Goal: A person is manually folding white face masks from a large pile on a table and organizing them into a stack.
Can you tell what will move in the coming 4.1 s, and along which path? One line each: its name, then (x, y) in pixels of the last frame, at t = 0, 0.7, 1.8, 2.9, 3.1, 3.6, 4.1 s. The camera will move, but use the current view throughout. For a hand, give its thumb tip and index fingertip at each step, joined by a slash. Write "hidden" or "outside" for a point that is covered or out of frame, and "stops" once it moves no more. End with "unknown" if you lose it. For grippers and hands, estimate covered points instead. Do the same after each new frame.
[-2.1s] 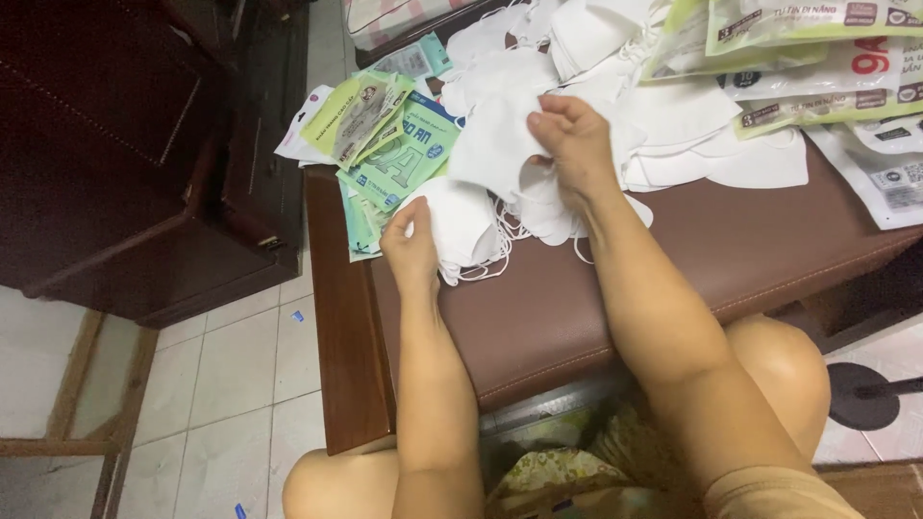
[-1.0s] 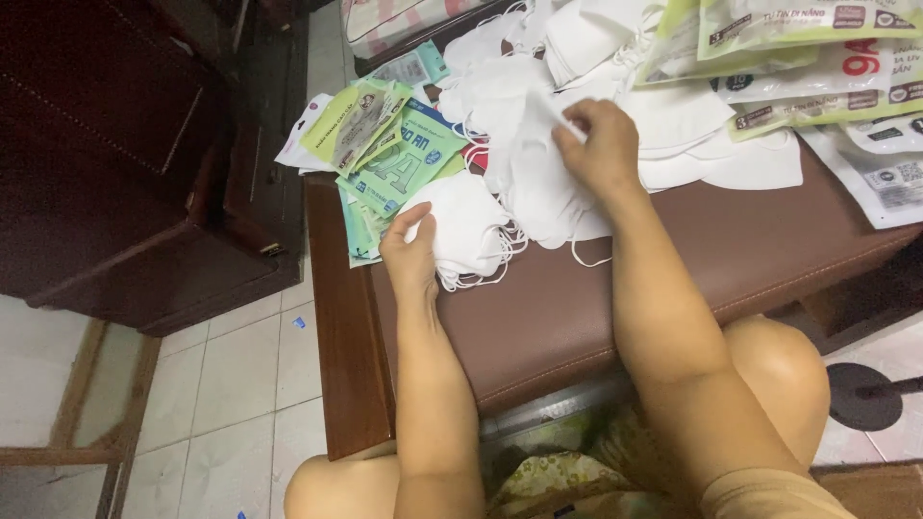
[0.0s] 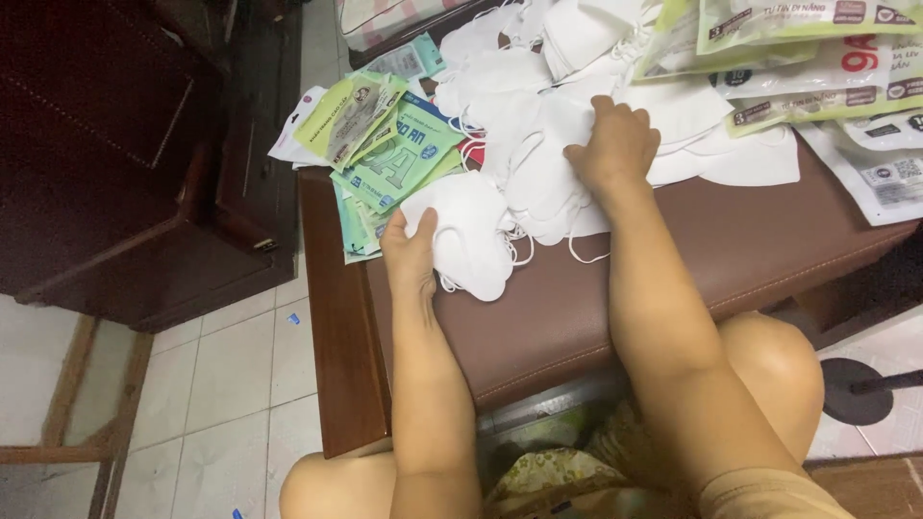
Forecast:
white face mask: (552, 156) (474, 203) (464, 217) hidden hidden hidden hidden
white face mask: hidden hidden (560, 144) (465, 212) (464, 212) hidden hidden
white face mask: hidden hidden hidden (556, 150) (541, 138) (467, 200) (471, 202)
left hand: (431, 209)/(427, 200) (406, 190)/(438, 193) (430, 204)/(437, 199) (436, 204)/(430, 196) (431, 204)/(430, 190) (412, 196)/(429, 183) (437, 216)/(434, 192)
right hand: (569, 147)/(595, 108) (481, 166)/(481, 129) (585, 109)/(595, 110) (592, 138)/(595, 109) (577, 105)/(575, 102) (483, 162)/(485, 151) (577, 149)/(596, 110)

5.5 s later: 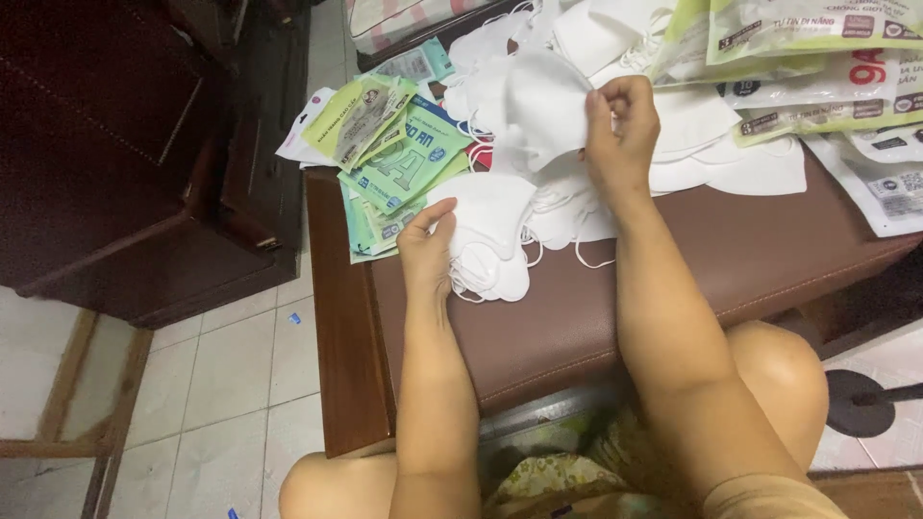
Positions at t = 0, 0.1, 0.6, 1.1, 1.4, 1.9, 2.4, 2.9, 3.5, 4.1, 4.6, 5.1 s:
white face mask: (545, 110) (524, 119) (478, 212) (465, 211) (466, 213) hidden hidden hidden hidden hidden hidden hidden
white face mask: hidden hidden hidden (561, 146) (545, 111) (478, 215) (470, 213) (473, 217) (474, 219) hidden hidden hidden
white face mask: hidden hidden hidden hidden hidden hidden (554, 147) (554, 147) (553, 144) (473, 223) stops
left hand: (452, 215)/(453, 202) (448, 211)/(450, 198) (453, 203)/(459, 201) (446, 214)/(390, 184) (434, 216)/(438, 197) (462, 204)/(452, 199) (438, 213)/(425, 193) (448, 213)/(444, 200) (450, 214)/(446, 201) (455, 202)/(454, 208) (453, 210)/(427, 192) (447, 216)/(444, 198)
right hand: (595, 95)/(603, 100) (567, 105)/(576, 109) (509, 164)/(509, 159) (601, 156)/(604, 138) (586, 103)/(596, 104) (487, 190)/(488, 156) (574, 157)/(590, 127) (588, 162)/(600, 123) (582, 139)/(583, 130) (491, 185)/(493, 177) (578, 167)/(596, 118) (584, 147)/(581, 139)

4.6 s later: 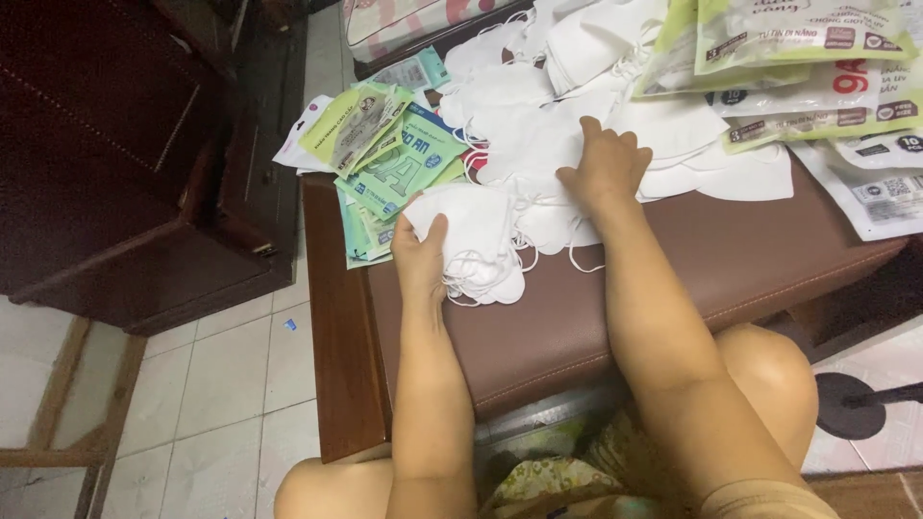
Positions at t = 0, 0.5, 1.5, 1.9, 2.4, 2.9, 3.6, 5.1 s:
white face mask: (541, 156) (539, 157) (465, 225) (463, 219) (465, 219) (466, 226) hidden hidden
white face mask: hidden hidden hidden (540, 155) (543, 153) (517, 159) (464, 227) (470, 221)
left hand: (447, 214)/(422, 196) (442, 220)/(439, 202) (413, 195)/(442, 200) (431, 213)/(425, 207) (432, 211)/(427, 206) (435, 220)/(428, 200) (431, 208)/(430, 210) (440, 208)/(439, 212)
right hand: (569, 173)/(587, 125) (575, 152)/(572, 145) (479, 194)/(476, 184) (565, 172)/(578, 139) (568, 172)/(579, 138) (545, 133)/(555, 122) (490, 168)/(492, 154) (578, 133)/(579, 119)

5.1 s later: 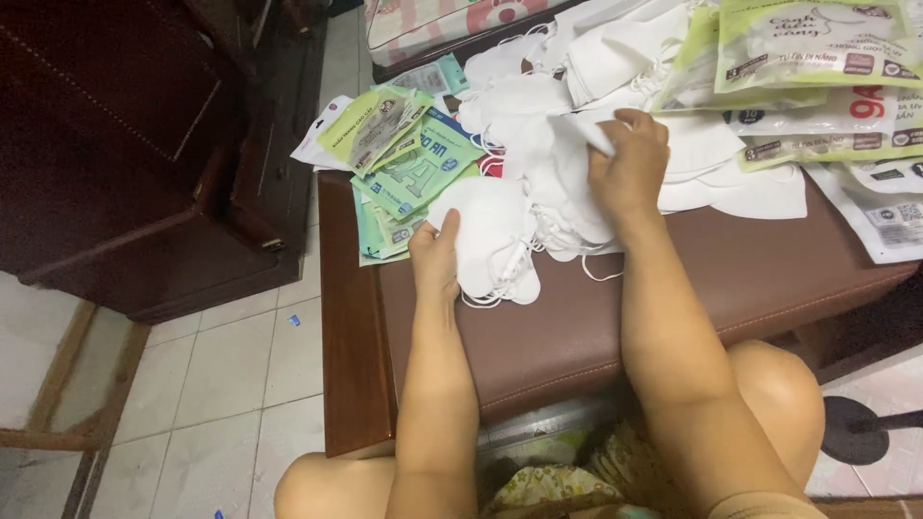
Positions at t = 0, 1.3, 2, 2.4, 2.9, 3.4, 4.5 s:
stack of white face masks: (486, 235) (489, 237) (480, 227) (480, 228) (421, 230) (419, 228) (459, 231)
white face mask: (580, 166) (487, 231) (477, 218) hidden hidden hidden hidden
white face mask: hidden (571, 189) (562, 151) (475, 214) (417, 221) hidden hidden
white face mask: hidden hidden hidden hidden (500, 245) (490, 197) hidden
left hand: (455, 212)/(453, 216) (468, 209)/(463, 206) (447, 208)/(445, 198) (441, 197)/(454, 192) (406, 223)/(329, 222) (398, 228)/(339, 214) (424, 217)/(390, 199)
right hand: (594, 145)/(596, 133) (586, 178)/(602, 144) (600, 129)/(606, 113) (503, 186)/(507, 172) (500, 233)/(503, 198) (528, 176)/(532, 167) (535, 161)/(537, 137)

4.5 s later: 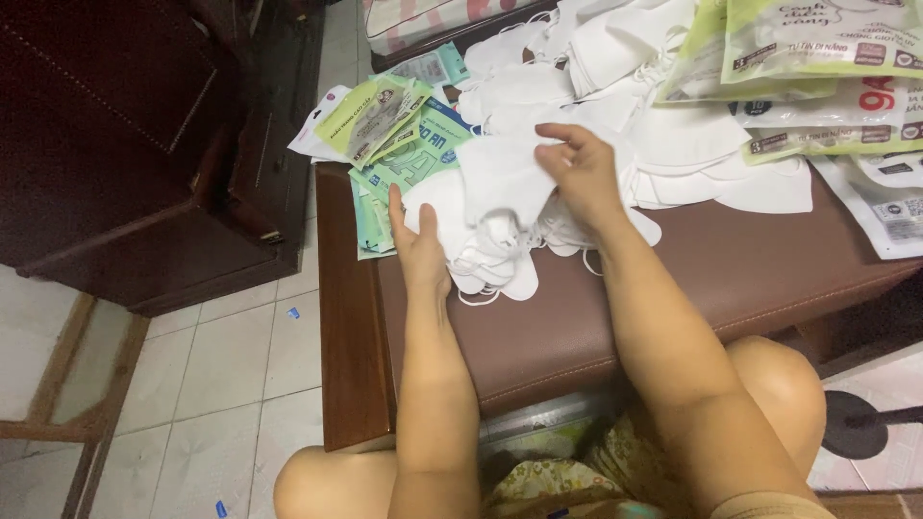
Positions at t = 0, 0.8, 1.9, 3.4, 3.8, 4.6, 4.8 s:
stack of white face masks: (459, 223) (357, 211) (437, 215) (453, 219) (410, 208) (439, 229) (463, 237)
white face mask: hidden hidden hidden hidden (491, 242) (480, 202) (460, 223)
left hand: (423, 209)/(388, 191) (360, 221)/(361, 197) (408, 205)/(373, 194) (437, 209)/(390, 194) (396, 213)/(381, 211) (433, 212)/(391, 191) (428, 199)/(408, 187)
right hand: (537, 152)/(539, 128) (497, 230)/(499, 187) (498, 212)/(493, 175) (504, 174)/(496, 165) (483, 239)/(491, 185) (518, 168)/(520, 160) (489, 195)/(486, 185)

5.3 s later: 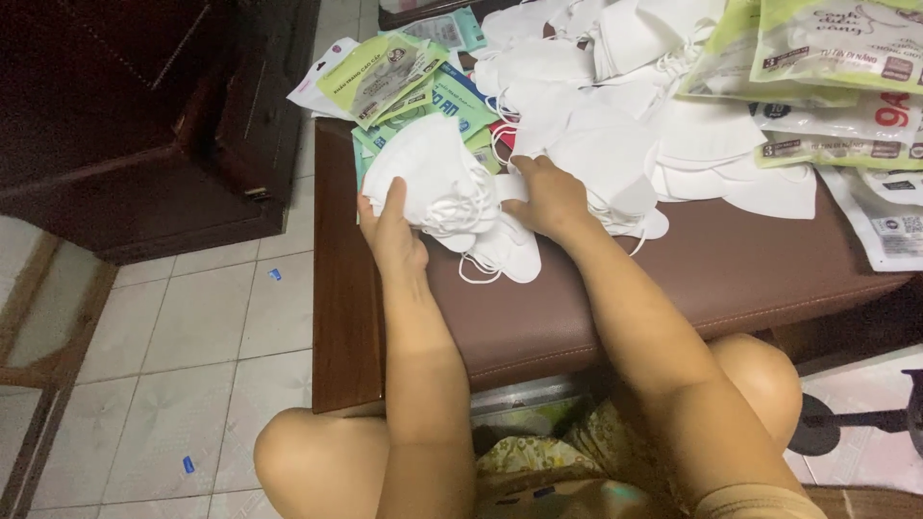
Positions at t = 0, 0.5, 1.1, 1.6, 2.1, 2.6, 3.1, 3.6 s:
stack of white face masks: (430, 179) (412, 175) (480, 200) (478, 206) (474, 205) (468, 204) (470, 195) (484, 181)
white face mask: (505, 228) (524, 134) (477, 183) (477, 193) hidden hidden hidden hidden
left hand: (401, 174)/(368, 170) (395, 183)/(347, 173) (461, 181)/(418, 155) (416, 172)/(392, 176) (454, 193)/(402, 166) (414, 167)/(415, 165) (409, 168)/(422, 162) (450, 177)/(450, 157)
right hand: (509, 204)/(515, 163) (568, 125)/(569, 122) (511, 165)/(509, 162) (502, 182)/(512, 155) (515, 173)/(508, 151) (481, 212)/(480, 183) (482, 232)/(490, 185) (486, 198)/(485, 180)

